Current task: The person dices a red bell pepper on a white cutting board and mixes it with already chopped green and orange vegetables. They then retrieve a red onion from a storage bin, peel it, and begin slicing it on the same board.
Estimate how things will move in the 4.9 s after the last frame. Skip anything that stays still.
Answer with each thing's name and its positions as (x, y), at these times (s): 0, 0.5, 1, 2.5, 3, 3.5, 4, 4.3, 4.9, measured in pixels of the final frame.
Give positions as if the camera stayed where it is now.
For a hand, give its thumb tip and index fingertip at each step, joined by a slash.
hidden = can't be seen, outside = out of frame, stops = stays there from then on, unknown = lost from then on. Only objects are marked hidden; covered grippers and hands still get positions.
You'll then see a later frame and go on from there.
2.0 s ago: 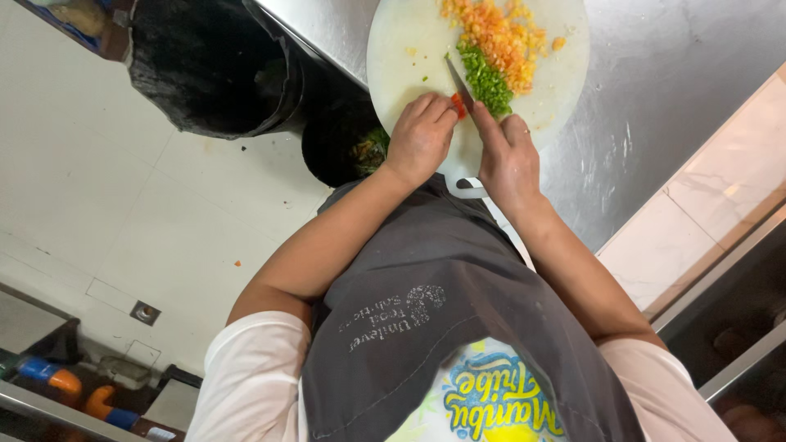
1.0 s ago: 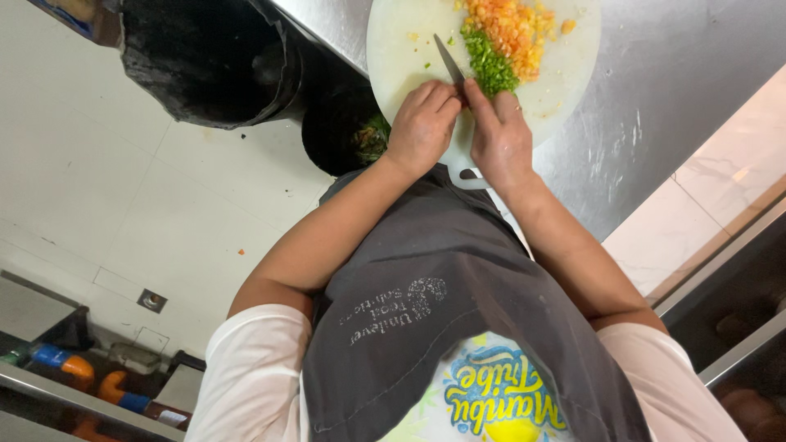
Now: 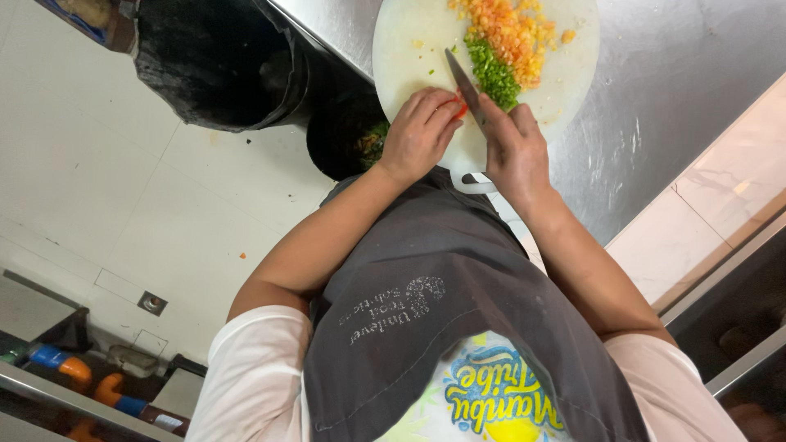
kitchen knife: (473, 99) (456, 85) (461, 98) (464, 98) (462, 96) (467, 108) (469, 111) (468, 111) (463, 94)
red bell pepper pieces: (461, 104) (464, 90) (462, 87) (461, 95) (453, 99) (455, 96) stops
right hand: (492, 130)/(483, 99) (477, 116)/(462, 81) (483, 134)/(466, 100) (484, 128)/(471, 98) (483, 126)/(469, 98) (486, 140)/(473, 109) (487, 145)/(476, 112) (487, 149)/(476, 115) (480, 130)/(470, 98)

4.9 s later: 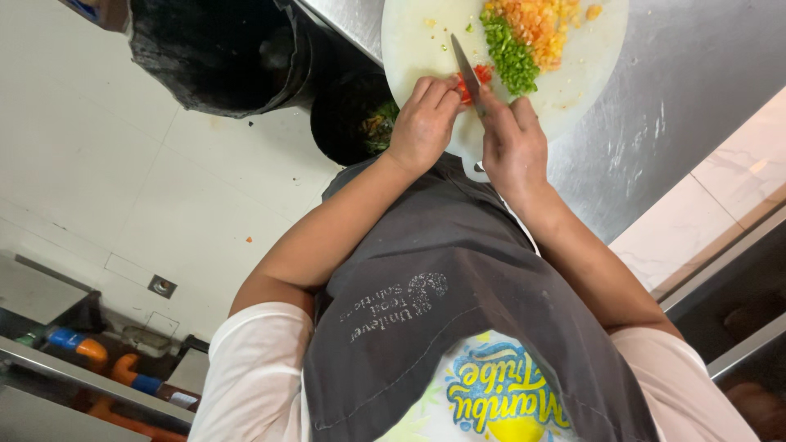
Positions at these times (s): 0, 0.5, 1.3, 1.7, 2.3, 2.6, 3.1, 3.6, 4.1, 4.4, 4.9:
kitchen knife: (474, 86) (467, 77) (455, 69) (465, 87) (451, 73) (458, 79) (458, 89) (457, 77) (457, 76) (463, 87) (466, 93)
left hand: (462, 109)/(457, 100) (458, 106)/(461, 98) (450, 107)/(456, 99) (453, 110)/(452, 97) (446, 105)/(449, 97) (448, 103)/(447, 97) (451, 103)/(448, 94) (447, 105)/(450, 90) (455, 102)/(458, 95) stops
right hand: (491, 123)/(482, 90) (482, 114)/(474, 80) (475, 105)/(462, 72) (484, 123)/(475, 91) (468, 118)/(458, 79) (476, 114)/(467, 82) (478, 126)/(464, 90) (473, 113)/(466, 80) (478, 115)/(466, 79) (482, 126)/(471, 90) (483, 131)/(473, 97)

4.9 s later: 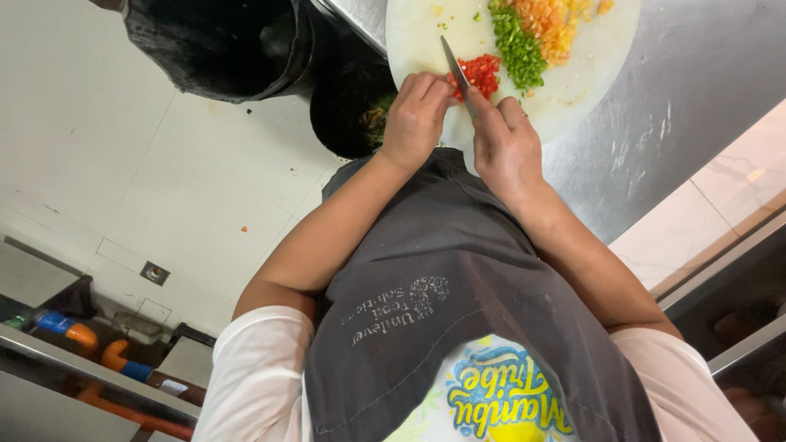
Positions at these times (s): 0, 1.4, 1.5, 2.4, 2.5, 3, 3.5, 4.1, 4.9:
kitchen knife: (464, 86) (454, 78) (455, 79) (450, 62) (448, 74) (439, 62) (444, 75) (443, 81) (447, 74)
red bell pepper pieces: (475, 76) (462, 80) (460, 77) (459, 76) (457, 75) (466, 74) (460, 77) (464, 81) (466, 76)
left hand: (452, 98)/(451, 91) (441, 93)/(438, 91) (437, 91)/(436, 92) (436, 90)/(436, 87) (436, 89)/(434, 85) (437, 89)/(438, 90) (438, 86)/(436, 85) (441, 94)/(433, 88) (435, 93)/(433, 85)
right hand: (481, 125)/(472, 89) (478, 117)/(465, 81) (476, 118)/(462, 85) (473, 98)/(462, 66) (472, 111)/(459, 77) (462, 102)/(447, 67) (473, 116)/(453, 82) (465, 112)/(453, 84) (470, 104)/(461, 76)

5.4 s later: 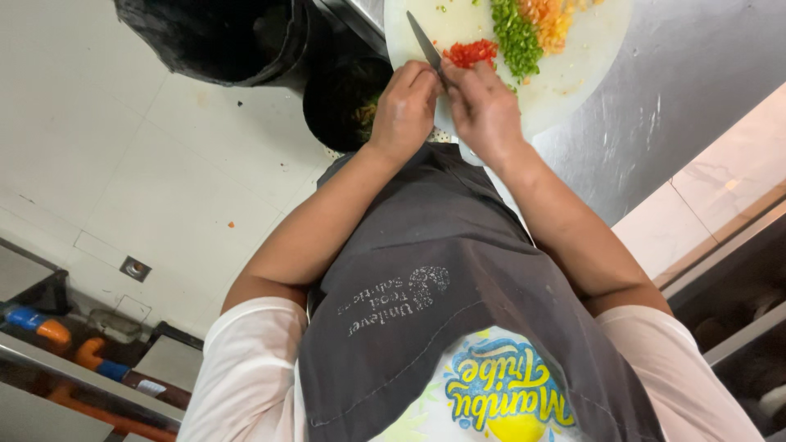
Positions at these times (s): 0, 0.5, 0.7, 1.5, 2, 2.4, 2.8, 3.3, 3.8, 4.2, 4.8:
kitchen knife: (437, 63) (445, 72) (448, 72) (470, 102) (482, 110) (496, 111) (540, 113) (509, 127) (526, 64) (552, 58) (506, 24)
red bell pepper pieces: (468, 56) (468, 60) (467, 57) (422, 68) (431, 79) (439, 84) (439, 84) (439, 84) (446, 50) (424, 45) (424, 45)
chopped green vegetables: (516, 38) (516, 38) (516, 38) (516, 38) (516, 38) (516, 38) (516, 38) (516, 38) (478, 72) (460, 66) (460, 66)
left hand: (433, 89)/(433, 86) (441, 88)/(436, 75) (438, 87)/(437, 73) (442, 114)/(455, 91) (455, 108)/(469, 65) (476, 118)/(500, 89) (464, 104)/(468, 72) (394, 57)/(404, 34) (421, 73)/(431, 31) (401, 68)/(401, 24) (373, 79)/(358, 38)
right hand: (453, 90)/(445, 64) (466, 112)/(453, 82) (468, 116)/(454, 81) (469, 118)/(480, 121) (504, 107)/(498, 109) (518, 127)/(515, 124) (575, 128)/(586, 135) (528, 129)/(541, 128) (551, 91)/(558, 97) (564, 88)/(570, 98) (527, 64)/(538, 68)

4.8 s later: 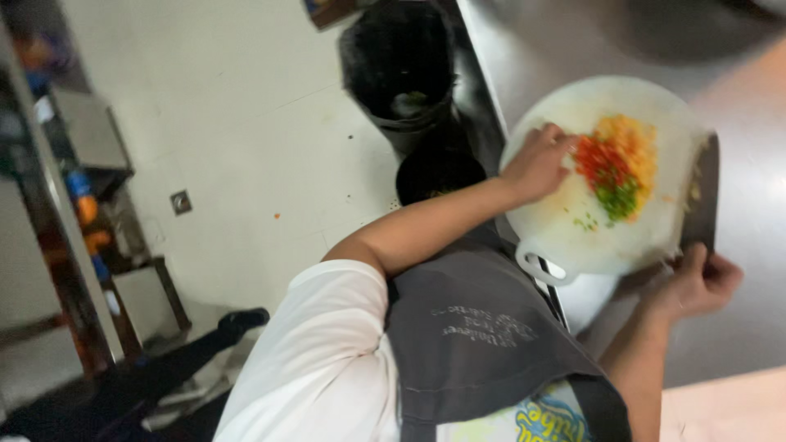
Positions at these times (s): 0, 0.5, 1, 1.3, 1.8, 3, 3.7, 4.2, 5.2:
kitchen knife: (701, 211) (649, 197) (622, 192) (685, 215) (719, 236) (699, 232) (684, 163) (646, 217) (593, 239)
red bell pepper pieces: (598, 162) (597, 157) (591, 146) (612, 178) (612, 178) (612, 178) (612, 178) (615, 182) (619, 184)
chopped green vegetables: (618, 198) (607, 201) (609, 189) (636, 216) (636, 216) (636, 216) (636, 216) (632, 220) (611, 217)
diced orange vegetables: (631, 152) (623, 155) (610, 152) (631, 179) (631, 179) (631, 179) (631, 179) (620, 193) (607, 196)
left hand: (565, 174)/(580, 139) (564, 169)/(587, 133) (562, 169)/(580, 129) (547, 196)/(577, 148) (574, 184)/(595, 155) (572, 174)/(590, 172) (561, 173)/(585, 168) (557, 183)/(589, 147) (586, 144)/(594, 147)
right hand: (695, 252)/(704, 262) (654, 225)/(666, 234) (637, 226)/(644, 236) (692, 252)/(696, 263) (719, 270)/(725, 282) (712, 269)/(720, 276) (709, 184)/(714, 189) (681, 242)/(687, 247) (610, 270)/(618, 274)

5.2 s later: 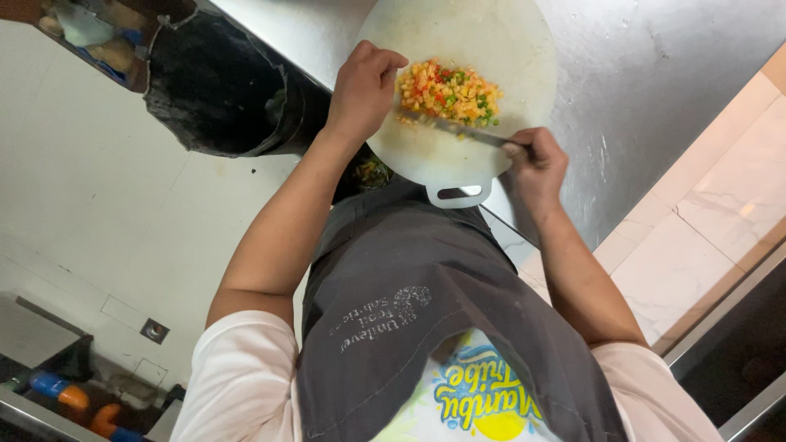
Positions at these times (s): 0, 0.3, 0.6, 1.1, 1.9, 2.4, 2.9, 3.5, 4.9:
kitchen knife: (473, 134) (467, 124) (499, 126) (513, 124) (516, 138) (517, 149) (469, 152) (427, 104) (430, 96)
red bell pepper pieces: (432, 90) (432, 90) (432, 90) (432, 90) (432, 90) (432, 90) (432, 90) (373, 86) (371, 69)
chopped green vegetables: (470, 104) (477, 102) (484, 127) (484, 127) (484, 127) (484, 127) (484, 127) (361, 82) (360, 60)
diced orange vegetables: (448, 95) (452, 91) (459, 113) (459, 113) (459, 113) (459, 113) (459, 113) (347, 71) (347, 50)
left hand: (392, 68)/(402, 64) (390, 74)/(399, 65) (376, 84)/(384, 56) (453, 142)/(520, 116) (510, 151)/(538, 125) (439, 116)/(455, 86) (367, 131)/(366, 77) (388, 135)/(369, 72) (390, 122)/(367, 63)
right hand: (506, 146)/(514, 145) (494, 140)/(501, 139) (535, 135)/(543, 134) (547, 139)/(556, 146) (548, 164)/(549, 164) (531, 180)/(537, 170) (472, 176)/(478, 166) (450, 142)/(440, 124) (456, 116)/(447, 108)

